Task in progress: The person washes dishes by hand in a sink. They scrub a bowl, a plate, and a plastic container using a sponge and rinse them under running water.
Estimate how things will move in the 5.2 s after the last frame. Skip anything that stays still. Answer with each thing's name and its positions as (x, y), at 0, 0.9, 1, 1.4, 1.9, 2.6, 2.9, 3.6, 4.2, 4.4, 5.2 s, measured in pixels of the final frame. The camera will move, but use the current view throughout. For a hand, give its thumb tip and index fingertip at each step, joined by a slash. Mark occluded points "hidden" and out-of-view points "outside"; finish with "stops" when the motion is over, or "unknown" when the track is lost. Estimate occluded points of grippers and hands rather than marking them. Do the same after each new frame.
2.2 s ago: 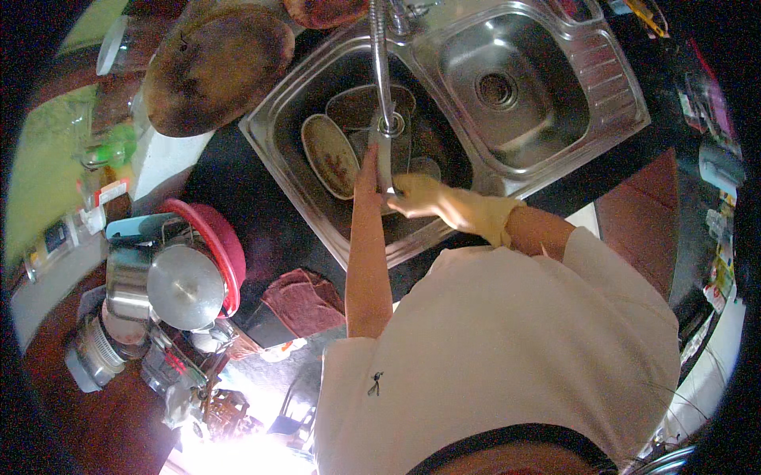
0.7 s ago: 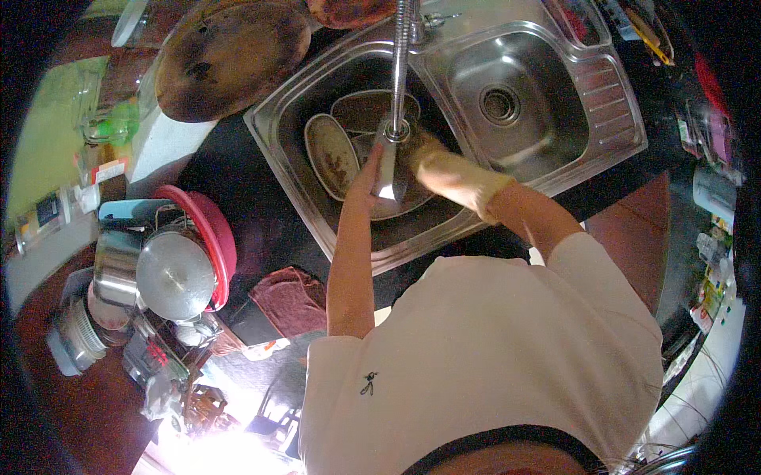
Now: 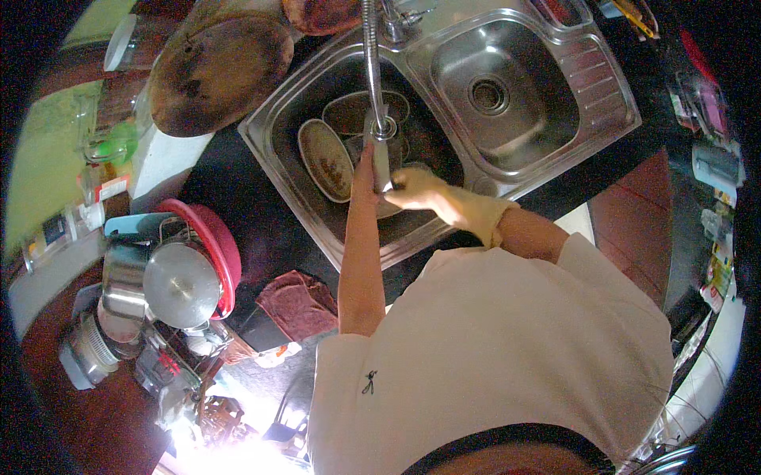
oval metal tin: (382, 151) (323, 174) (326, 173) (379, 164) (405, 133) (425, 167) (417, 143) (346, 146) (289, 182) (363, 122) (529, 118)
red and green sponge: hidden (414, 168) (417, 165) (424, 146) (429, 126) (432, 138) (442, 127) (396, 176) hidden hidden hidden
left hand: (368, 142)/(379, 147) (306, 198)/(320, 171) (315, 197)/(337, 168) (358, 178)/(383, 163) (392, 140)/(397, 135) (411, 132)/(393, 107) (404, 144)/(397, 128) (364, 186)/(327, 174) (318, 227)/(279, 232) (392, 188)/(329, 183) (516, 127)/(509, 115)
right hand: (394, 198)/(389, 191) (414, 166)/(410, 163) (418, 165)/(417, 158) (408, 147)/(417, 141) (418, 130)/(429, 97) (429, 139)/(430, 118) (433, 131)/(435, 109) (379, 167)/(384, 172) (390, 193)/(396, 192) (394, 187)/(397, 184) (421, 174)/(419, 155)

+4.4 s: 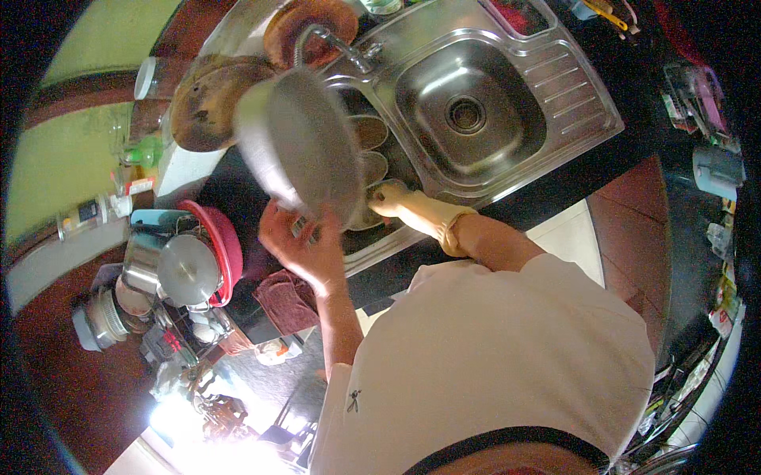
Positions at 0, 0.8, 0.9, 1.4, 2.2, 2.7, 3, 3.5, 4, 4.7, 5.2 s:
oval metal tin: (300, 152) (495, 132) (479, 136) stops
oval metal tin: (312, 176) (312, 176) (312, 176) (326, 178) (357, 164) (357, 159) (357, 163) (355, 164) (355, 160) (351, 167) (338, 163)
red and green sponge: hidden hidden hidden (361, 166) (350, 192) hidden hidden hidden hidden (339, 190) hidden
left hand: (325, 202)/(273, 199) (479, 142)/(476, 131) (408, 171)/(406, 164) (337, 199)/(338, 195) (351, 195)/(347, 194) (350, 195)/(339, 184) (351, 199)/(343, 189) (348, 197)/(339, 187) (347, 193)/(334, 182) (334, 194)/(331, 187) (325, 186)/(316, 171)
right hand: (370, 204)/(375, 201) (394, 192)/(394, 174) (386, 188)/(388, 173) (366, 169)/(356, 160) (352, 195)/(355, 191) (357, 178)/(360, 179) (364, 189)/(364, 184) (356, 166)/(360, 165) (357, 169)/(357, 160) (351, 206)/(348, 203) (352, 172)/(347, 166)

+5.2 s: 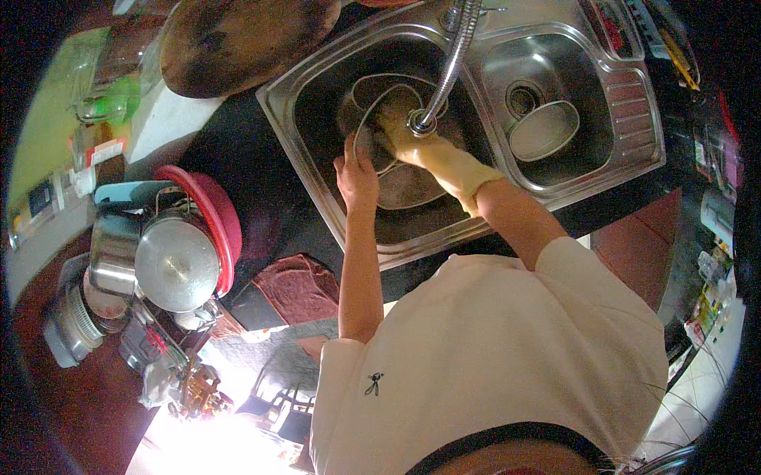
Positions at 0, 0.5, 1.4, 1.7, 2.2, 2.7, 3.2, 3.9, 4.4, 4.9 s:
oval metal tin: (384, 128) (384, 131) (399, 119) (397, 122) (400, 118) (389, 134) (383, 129) (397, 144) (394, 140) (389, 136)
left hand: (360, 153)/(352, 134) (372, 172)/(367, 136) (391, 152)/(385, 118) (391, 157)/(383, 121) (398, 151)/(391, 115) (377, 137)/(363, 110) (377, 145)/(387, 144) (391, 138)/(397, 147) (389, 126)/(390, 136) (377, 131)/(384, 136)
right hand: (387, 138)/(381, 130) (393, 176)/(392, 168) (410, 152)/(413, 145) (403, 174)/(401, 170) (415, 143)/(413, 137) (406, 162)/(408, 148) (401, 186)/(392, 175) (415, 158)/(405, 152) (408, 141)/(400, 131) (407, 182)/(403, 180)

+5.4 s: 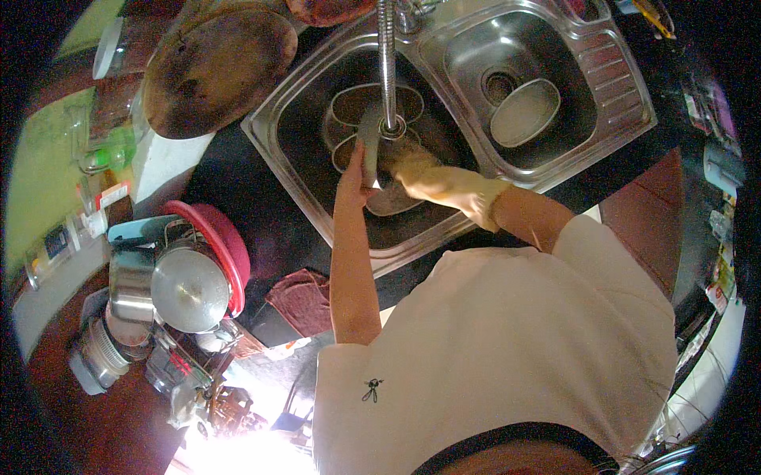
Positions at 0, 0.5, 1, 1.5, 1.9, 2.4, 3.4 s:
oval metal tin: (372, 145) (374, 148) (385, 140) (386, 147) (387, 140) (387, 134) (381, 135)
left hand: (353, 145)/(366, 152) (366, 170)/(373, 161) (375, 143)/(388, 149) (379, 145)/(386, 153) (370, 142)/(383, 149) (370, 138)/(389, 139) (361, 138)/(378, 151)
right hand: (387, 176)/(381, 170) (370, 167)/(362, 158) (405, 185)/(399, 178) (414, 173)/(408, 160) (414, 185)/(406, 175) (388, 177)/(383, 170) (399, 145)/(394, 145)

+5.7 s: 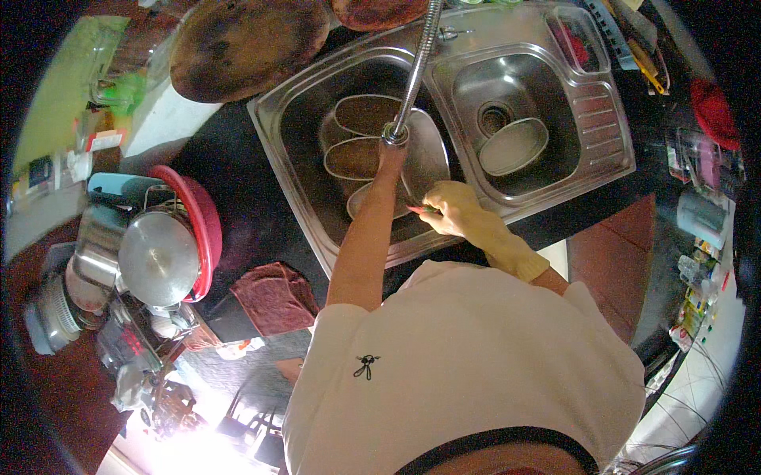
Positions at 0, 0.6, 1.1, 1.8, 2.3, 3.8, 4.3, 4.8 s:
oval metal tin: (422, 154) (397, 141) (338, 137) (317, 156) (376, 167) (430, 156) (383, 146) (370, 147)
red and green sponge: (420, 210) (422, 205) (408, 195) (402, 153) (434, 187) (463, 181) (434, 185) (397, 173)
left hand: (407, 140)/(396, 127) (376, 130)/(361, 123) (332, 157)/(300, 139) (293, 171)/(285, 164) (352, 159)/(358, 162) (399, 136)/(382, 115) (355, 160)/(380, 146) (359, 155)/(374, 153)
right hand: (418, 215)/(429, 207) (425, 211)/(431, 201) (404, 199)/(413, 193) (393, 141)/(399, 142) (412, 158)/(428, 168) (456, 173)/(461, 166) (414, 165)/(418, 161) (392, 163)/(393, 163)

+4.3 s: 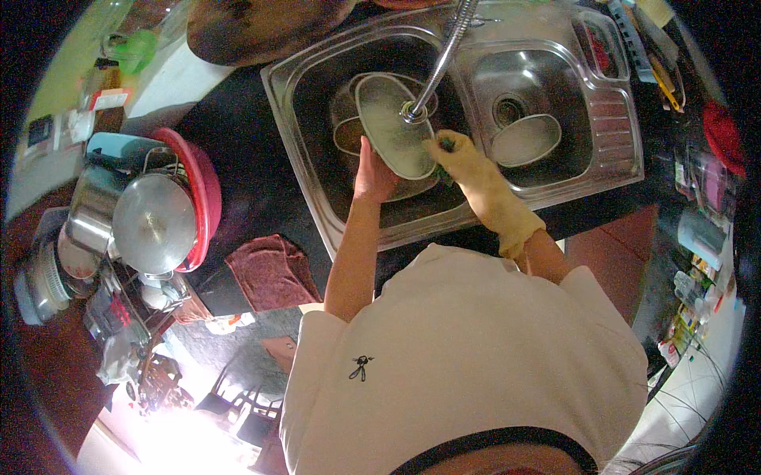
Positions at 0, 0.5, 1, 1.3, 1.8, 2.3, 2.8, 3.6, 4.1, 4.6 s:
oval metal tin: (395, 126) (381, 127) (388, 120) (392, 113) (396, 140) (376, 134) (400, 121) (406, 133) (395, 120) (413, 122)
red and green sponge: (444, 170) (406, 155) (398, 173) (407, 146) (401, 170) (393, 141) hidden hidden (413, 157) (440, 166)
left hand: (365, 137)/(392, 126) (369, 133)/(384, 133) (369, 124)/(382, 125) (375, 117)/(388, 119) (388, 126)/(403, 137) (371, 152)/(374, 149) (381, 120)/(395, 123) (390, 124)/(398, 132) (367, 125)/(389, 125) (393, 129)/(408, 125)
right hand: (425, 147)/(428, 144) (402, 144)/(403, 145) (389, 168)/(380, 160) (395, 147)/(385, 139) (405, 169)/(398, 158) (377, 156)/(371, 148) (398, 164)/(391, 154) (420, 132)/(412, 126) (412, 165)/(414, 165) (431, 132)/(441, 144)

